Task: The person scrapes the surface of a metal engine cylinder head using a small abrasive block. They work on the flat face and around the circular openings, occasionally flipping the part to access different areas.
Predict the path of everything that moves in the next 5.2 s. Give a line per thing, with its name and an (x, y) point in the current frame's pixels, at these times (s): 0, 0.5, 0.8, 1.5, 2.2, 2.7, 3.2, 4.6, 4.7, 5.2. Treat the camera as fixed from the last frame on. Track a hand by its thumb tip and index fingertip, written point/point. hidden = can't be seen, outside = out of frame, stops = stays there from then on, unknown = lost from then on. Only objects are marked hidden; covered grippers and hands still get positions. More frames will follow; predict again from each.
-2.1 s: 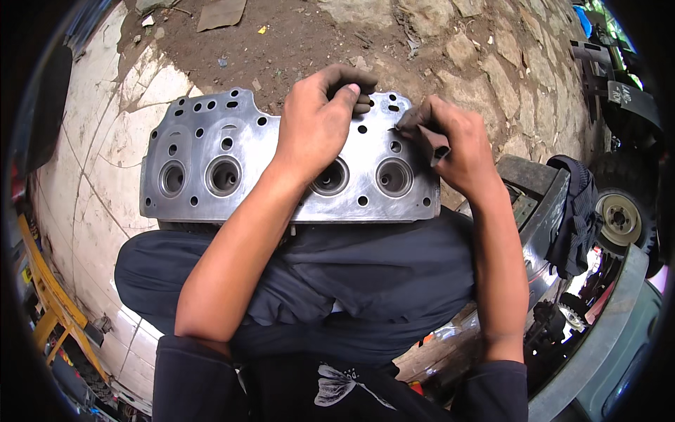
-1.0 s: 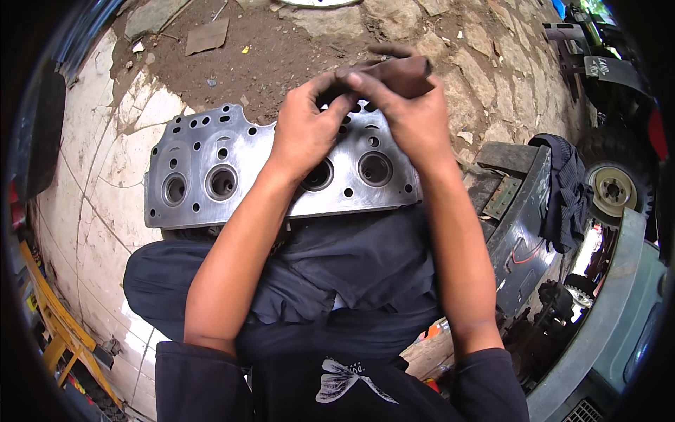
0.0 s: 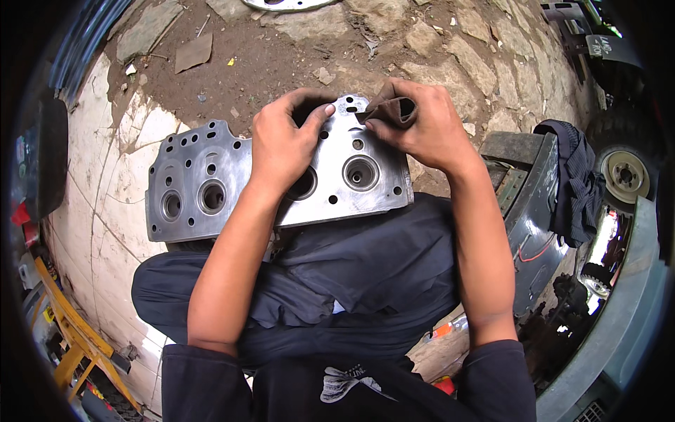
brown folded sandpaper: (390, 112) (384, 125) (377, 128) (386, 110) (372, 85) (363, 89) (351, 100) (372, 89) (363, 92) (358, 99)
left hand: (330, 108)/(328, 99) (319, 115)/(335, 97) (311, 120)/(331, 87) (330, 117)/(343, 99) (349, 108)/(344, 96) (346, 110)/(339, 95) (342, 121)/(335, 98) (352, 112)/(347, 90) (352, 111)/(344, 88) (349, 114)/(342, 94)
right hand: (377, 123)/(378, 107) (372, 126)/(384, 118) (375, 126)/(370, 110) (364, 123)/(376, 106) (371, 128)/(375, 101) (370, 126)/(383, 109) (369, 127)/(362, 103) (370, 125)/(373, 76) (368, 124)/(373, 70) (373, 126)/(368, 74)

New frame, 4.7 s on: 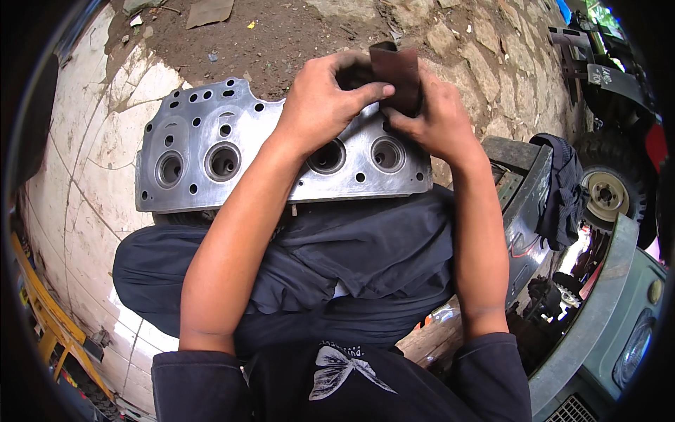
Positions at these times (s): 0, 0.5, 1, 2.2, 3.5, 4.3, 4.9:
brown folded sandpaper: (395, 77) (389, 83) (400, 85) (409, 102) (396, 109) (527, 68) (507, 70)
left hand: (388, 93)/(378, 70) (383, 95)/(374, 75) (383, 97)/(379, 76) (354, 92)/(374, 63) (339, 86)/(366, 62) (379, 157)/(354, 101) (427, 185)/(433, 140)
right hand: (392, 109)/(407, 59) (396, 112)/(403, 62) (401, 112)/(403, 68) (409, 109)/(403, 74) (405, 104)/(399, 82) (525, 62)/(516, 58) (501, 67)/(491, 56)

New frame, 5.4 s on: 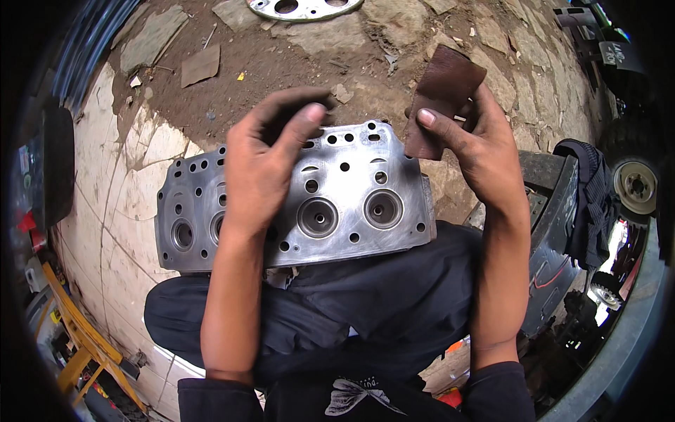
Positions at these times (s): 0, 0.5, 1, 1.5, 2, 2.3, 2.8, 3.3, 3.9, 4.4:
brown folded sandpaper: (443, 100) (402, 116) (389, 162) (375, 152) (366, 149) (334, 135) (344, 123) (366, 117) (409, 147) (396, 155)
left hand: (321, 111)/(323, 97) (333, 125)/(332, 114) (308, 130)/(325, 111) (332, 127)/(337, 104) (324, 115)/(323, 102) (313, 116)/(310, 105) (310, 113)/(309, 101) (331, 111)/(314, 91) (344, 114)/(337, 113) (353, 117)/(342, 113)
right hand: (422, 108)/(429, 74) (382, 117)/(390, 77) (410, 88)/(382, 89) (343, 138)/(343, 105) (351, 122)/(355, 110) (335, 147)/(331, 119) (339, 137)/(334, 119) (347, 129)/(346, 120) (408, 151)/(402, 140) (402, 159)/(391, 149)

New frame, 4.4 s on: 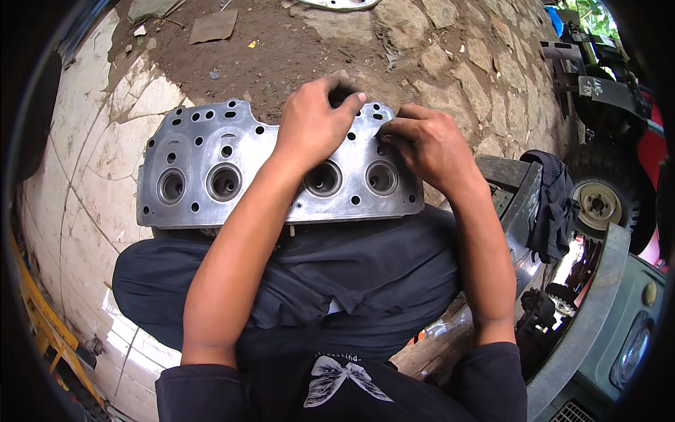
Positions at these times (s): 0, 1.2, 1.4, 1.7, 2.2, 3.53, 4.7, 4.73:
brown folded sandpaper: (392, 137) (391, 140) (391, 133) (407, 122) (395, 134) stops
left hand: (364, 97)/(350, 93) (362, 94)/(354, 92) (352, 95)/(351, 91) (345, 93)/(348, 90) (351, 94)/(352, 89) (347, 93)/(350, 90) (349, 104)/(355, 94) (349, 103)/(355, 93)
right hand: (397, 141)/(388, 132) (398, 140)/(390, 134) (396, 137)/(388, 131) (403, 129)/(398, 116) (396, 137)/(393, 129) (397, 135)/(393, 126) (395, 142)/(390, 131) (393, 139)/(388, 128)

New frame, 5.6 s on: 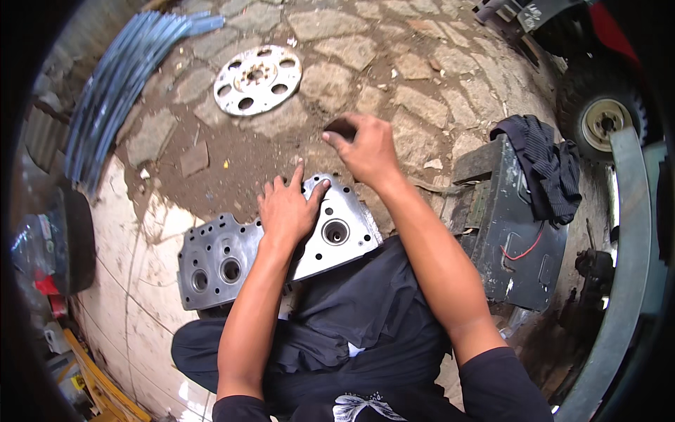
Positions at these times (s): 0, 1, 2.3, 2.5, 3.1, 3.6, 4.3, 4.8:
brown folded sandpaper: (341, 129) (337, 178) (335, 184) (329, 187) stops
left hand: (328, 185)/(299, 159) (292, 215)/(275, 194) (291, 212)/(275, 195) (292, 210)/(276, 192) (295, 207)/(277, 190) stops
right hand: (327, 136)/(334, 126) (336, 186)/(329, 176) (337, 190)/(330, 180) (333, 191)/(328, 181) (335, 188)/(335, 179) (333, 189)/(332, 178) stops

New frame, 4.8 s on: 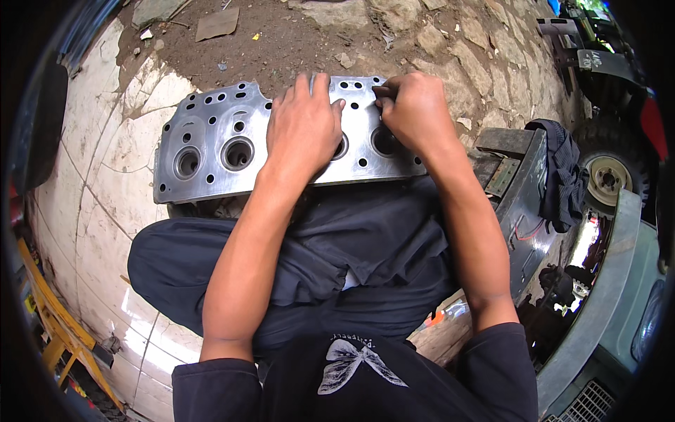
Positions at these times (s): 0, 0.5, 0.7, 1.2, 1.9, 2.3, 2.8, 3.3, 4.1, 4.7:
brown folded sandpaper: (383, 92) (442, 71) (447, 61) (485, 66) (385, 97) (391, 97) (387, 94) (381, 97) (373, 83) (384, 86)
left hand: (339, 103)/(320, 78) (341, 103)/(320, 78) (367, 121)/(327, 81) (435, 146)/(408, 98) (339, 127)/(317, 96) (335, 118)/(318, 94) (331, 113)/(314, 88) (324, 110)/(314, 85) (316, 90)/(310, 80) (316, 90)/(310, 80)
right hand: (384, 99)/(384, 87) (418, 72)/(429, 65) (429, 59)/(441, 57) (464, 57)/(472, 55) (389, 103)/(383, 89) (387, 102)/(384, 91) (385, 101)/(381, 89) (391, 102)/(386, 93) (381, 89)/(381, 85) (383, 91)/(382, 82)

